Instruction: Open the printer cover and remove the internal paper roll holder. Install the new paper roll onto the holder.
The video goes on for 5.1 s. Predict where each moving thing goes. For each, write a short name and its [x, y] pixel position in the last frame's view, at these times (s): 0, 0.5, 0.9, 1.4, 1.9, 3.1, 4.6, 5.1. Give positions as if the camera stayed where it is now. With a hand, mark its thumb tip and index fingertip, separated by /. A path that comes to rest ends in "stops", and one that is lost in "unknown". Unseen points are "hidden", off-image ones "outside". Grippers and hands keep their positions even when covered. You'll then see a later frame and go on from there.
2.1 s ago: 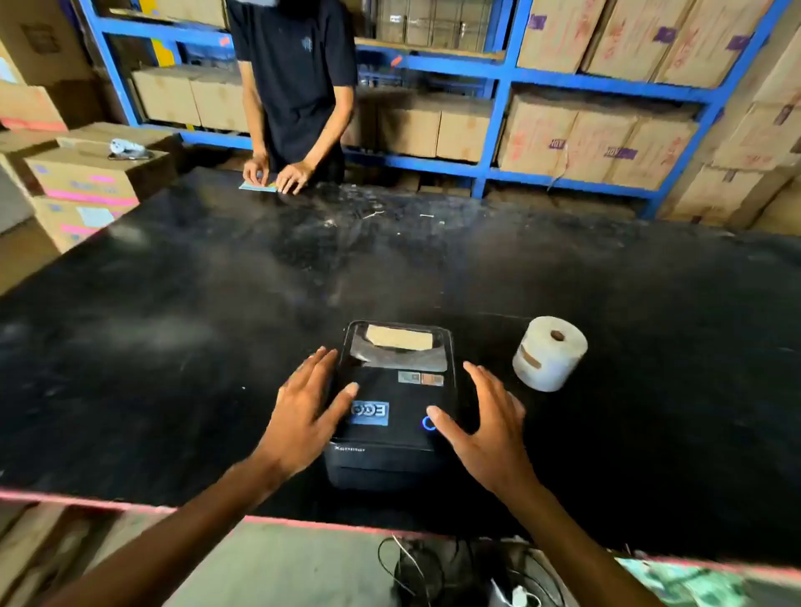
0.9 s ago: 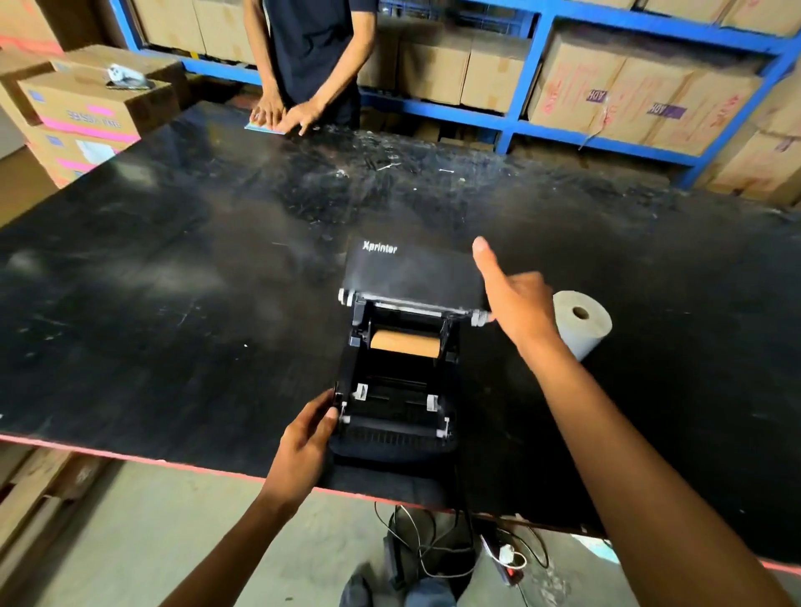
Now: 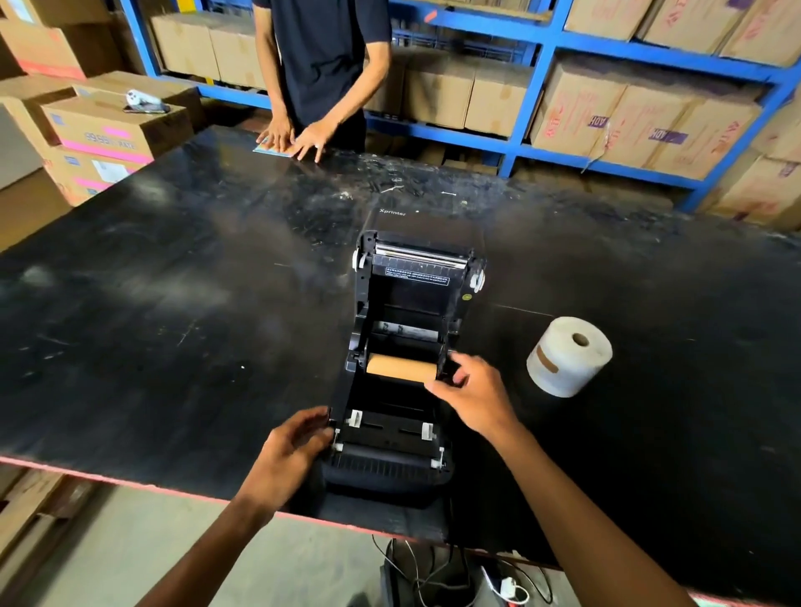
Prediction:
black roll holder spindle: [442, 372] [468, 356] [598, 378] [660, 432] [643, 430] [584, 471] stops
black holder end guide: [365, 362] [381, 340] [505, 357] [566, 403] [522, 414] [528, 420] hidden hidden
empty brown cardboard core: [402, 368] [422, 349] [552, 369] [612, 421] [611, 425] [562, 445] [560, 452] [560, 452]
white paper roll: [569, 357] [569, 357] [569, 357] [569, 357] [569, 357] [569, 357] [614, 347] [634, 378]
brown tape strip: [546, 359] [546, 359] [546, 359] [546, 359] [546, 359] [546, 359] [632, 338] [675, 390]
left hand: [330, 434]/[334, 412] [390, 362]/[383, 320] [506, 372]/[507, 345] [567, 410]/[570, 402] [516, 416]/[524, 395] [545, 455]/[539, 430] [609, 328]/[598, 344] [652, 363]/[619, 370]
right hand: [427, 382]/[442, 360] [456, 366]/[458, 359] [570, 381]/[570, 377] [630, 430]/[626, 431] [632, 428]/[630, 434] [588, 460]/[609, 486] [643, 360]/[645, 346] [671, 382]/[658, 373]

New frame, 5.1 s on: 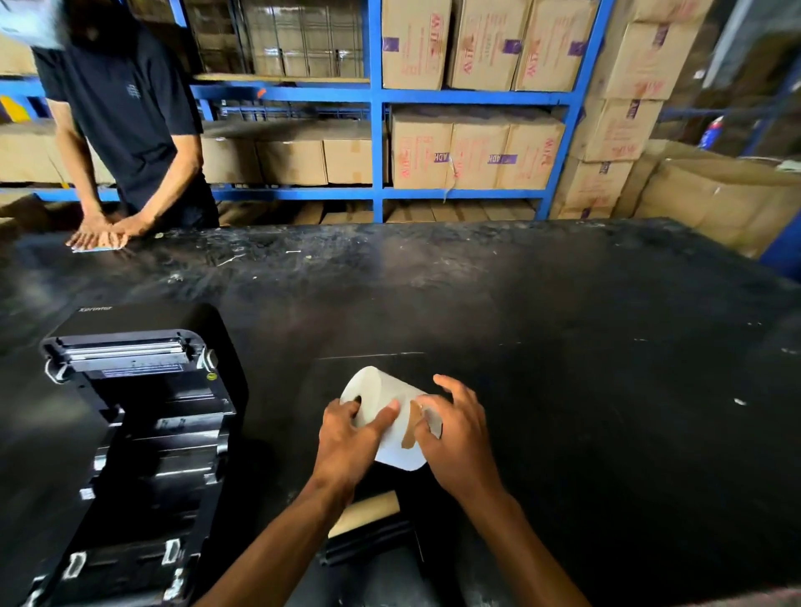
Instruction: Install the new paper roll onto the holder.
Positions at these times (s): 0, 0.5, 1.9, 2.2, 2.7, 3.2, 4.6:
black roll holder spindle: [373, 539] [373, 539] [398, 478] [397, 407] [387, 396] [345, 400] [395, 405]
white paper roll: [389, 418] [393, 434] [291, 446] [309, 427] [324, 403] [343, 400] [408, 407]
brown tape strip: [412, 424] [454, 464] [465, 550] stops
left hand: [396, 399]/[382, 411] [381, 409]/[384, 433] [251, 431]/[264, 433] [266, 416]/[281, 418] [291, 396]/[297, 394] [316, 396]/[314, 387] [336, 477]/[326, 462]
right hand: [422, 412]/[419, 404] [460, 443]/[456, 452] [426, 454]/[438, 452] [437, 395]/[444, 394] [406, 388]/[414, 378] [398, 363]/[392, 358] [430, 382]/[420, 386]

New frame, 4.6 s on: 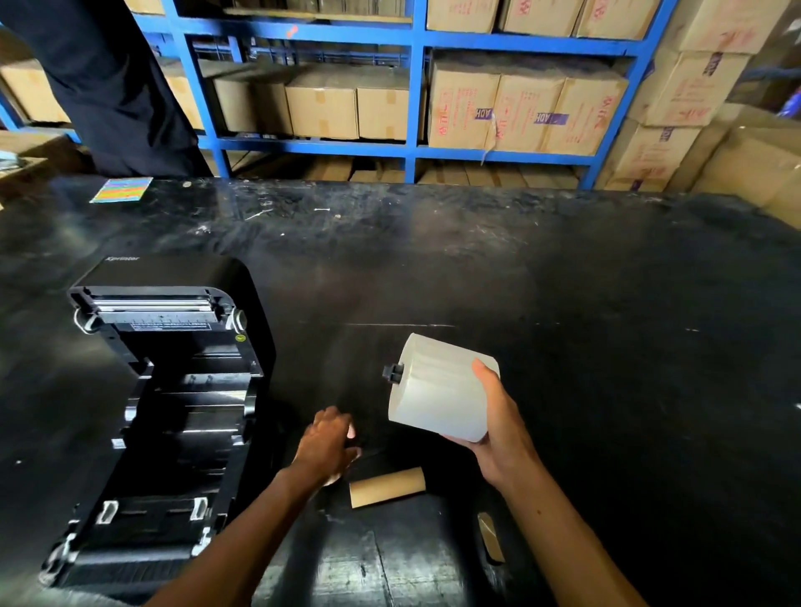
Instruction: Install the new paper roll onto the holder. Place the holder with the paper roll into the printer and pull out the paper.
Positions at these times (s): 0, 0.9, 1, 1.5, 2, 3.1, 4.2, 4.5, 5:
black roll holder spindle: [432, 386] [428, 405] [428, 405] [427, 404] [388, 401] [154, 411] [161, 427] hidden hidden
black holder end guide: [347, 444] [338, 441] [338, 419] [372, 396] [344, 402] [99, 419] [114, 432] hidden hidden
white paper roll: [443, 387] [438, 407] [439, 407] [437, 405] [398, 401] [154, 412] [161, 429] stops
left hand: [361, 447]/[351, 432] [341, 450]/[330, 439] [345, 423]/[337, 419] [365, 401]/[367, 380] [334, 409]/[338, 387] [111, 428]/[112, 401] [120, 442]/[132, 411] [125, 438]/[137, 413] [114, 435]/[108, 443]
right hand: [470, 364]/[458, 366] [467, 382]/[455, 381] [468, 382]/[458, 382] [463, 379]/[456, 374] [416, 377]/[414, 361] [151, 409]/[199, 357] [153, 437]/[208, 376] [161, 444]/[207, 384] [181, 446]/[217, 415]

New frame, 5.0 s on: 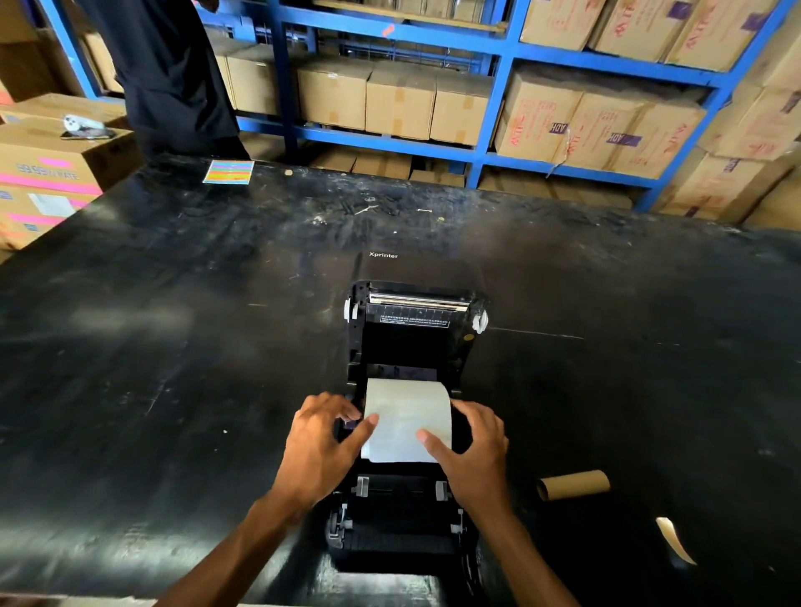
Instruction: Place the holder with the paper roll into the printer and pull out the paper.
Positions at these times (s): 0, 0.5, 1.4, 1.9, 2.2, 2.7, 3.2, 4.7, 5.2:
left hand: [373, 418]/[359, 423] [383, 436]/[369, 452] [367, 465]/[364, 481] [365, 464]/[364, 479] [364, 461]/[362, 473] [362, 464]/[356, 486] [361, 462]/[360, 474] [361, 462]/[358, 476] [363, 464]/[358, 452]
right hand: [422, 432]/[444, 406] [436, 460]/[437, 466] [437, 469]/[433, 479] [435, 468]/[430, 477] [438, 468]/[434, 482] [437, 471]/[437, 493] [432, 466]/[434, 485] [431, 471]/[430, 484] [411, 539]/[412, 524]

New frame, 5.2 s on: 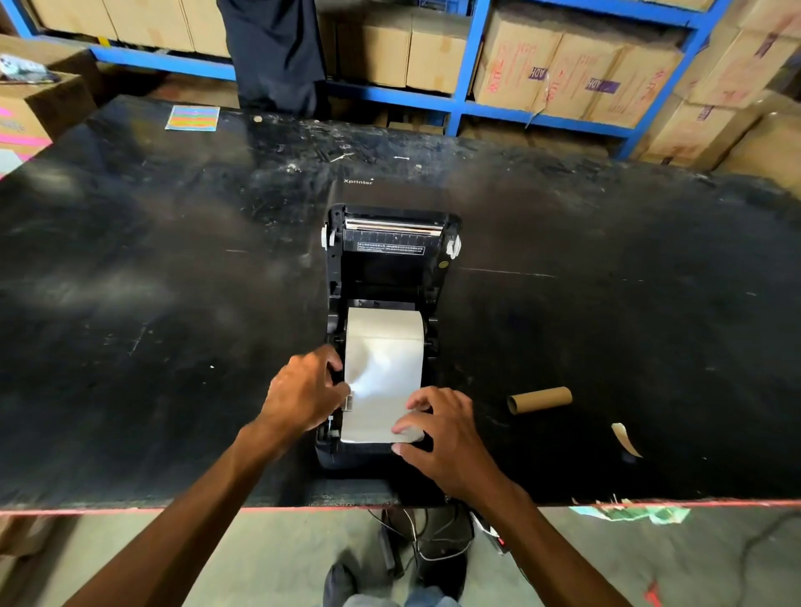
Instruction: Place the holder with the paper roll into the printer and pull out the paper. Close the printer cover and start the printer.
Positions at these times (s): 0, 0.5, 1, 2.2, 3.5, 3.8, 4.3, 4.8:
black printer cover: [389, 243] [389, 243] [389, 243] [389, 243] [389, 243] [388, 360] stops
left hand: [346, 383]/[341, 373] [341, 477]/[366, 459] [343, 527]/[366, 516] [288, 412]/[308, 430] [310, 394]/[320, 409] [311, 397]/[322, 412] [312, 404]/[335, 426] [310, 401]/[330, 426]
right hand: [393, 441]/[394, 430] [420, 442]/[399, 444] [410, 481]/[393, 483] [439, 311]/[436, 319] [443, 395]/[469, 348] [446, 391]/[440, 380] [448, 401]/[436, 392] [449, 399]/[437, 393]

